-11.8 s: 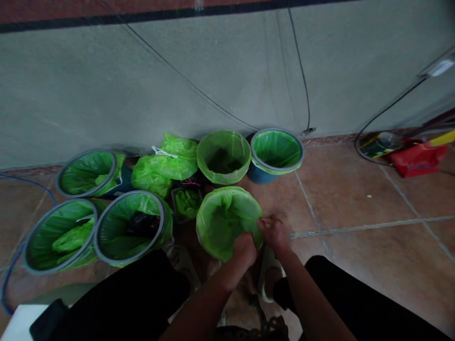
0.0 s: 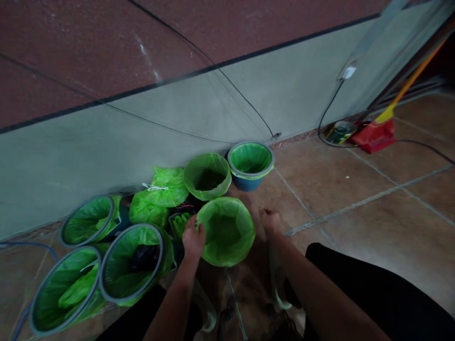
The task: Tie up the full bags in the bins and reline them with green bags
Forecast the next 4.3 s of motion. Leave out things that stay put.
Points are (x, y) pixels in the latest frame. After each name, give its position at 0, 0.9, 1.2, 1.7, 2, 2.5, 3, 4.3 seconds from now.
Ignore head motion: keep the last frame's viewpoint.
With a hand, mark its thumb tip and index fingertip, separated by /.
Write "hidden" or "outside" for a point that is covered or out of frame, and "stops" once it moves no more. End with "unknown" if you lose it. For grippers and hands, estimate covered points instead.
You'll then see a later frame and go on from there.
left hand: (200, 224)/(196, 217) (220, 202)/(223, 201) (217, 206)/(219, 196) (252, 249)/(250, 234) (251, 253)/(252, 239) (245, 257)/(246, 240) (235, 266)/(238, 264) (218, 265)/(221, 266)

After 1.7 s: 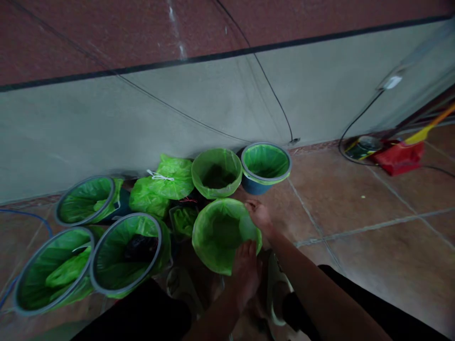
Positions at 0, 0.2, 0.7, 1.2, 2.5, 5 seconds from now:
green bin liner bag: (225, 235) (226, 236) (227, 235) (230, 232) (232, 234) (313, 216)
light grey round bin: (225, 237) (225, 237) (225, 237) (225, 237) (225, 237) (310, 219)
left hand: (258, 261)/(256, 243) (256, 265)/(257, 249) (248, 267)/(250, 248) (236, 276)/(239, 273) (217, 271)/(220, 273) (283, 221)/(277, 219)
right hand: (248, 206)/(245, 205) (241, 208)/(240, 208) (248, 206)/(253, 202) (257, 226)/(259, 221) (250, 273)/(243, 269) (341, 231)/(340, 234)

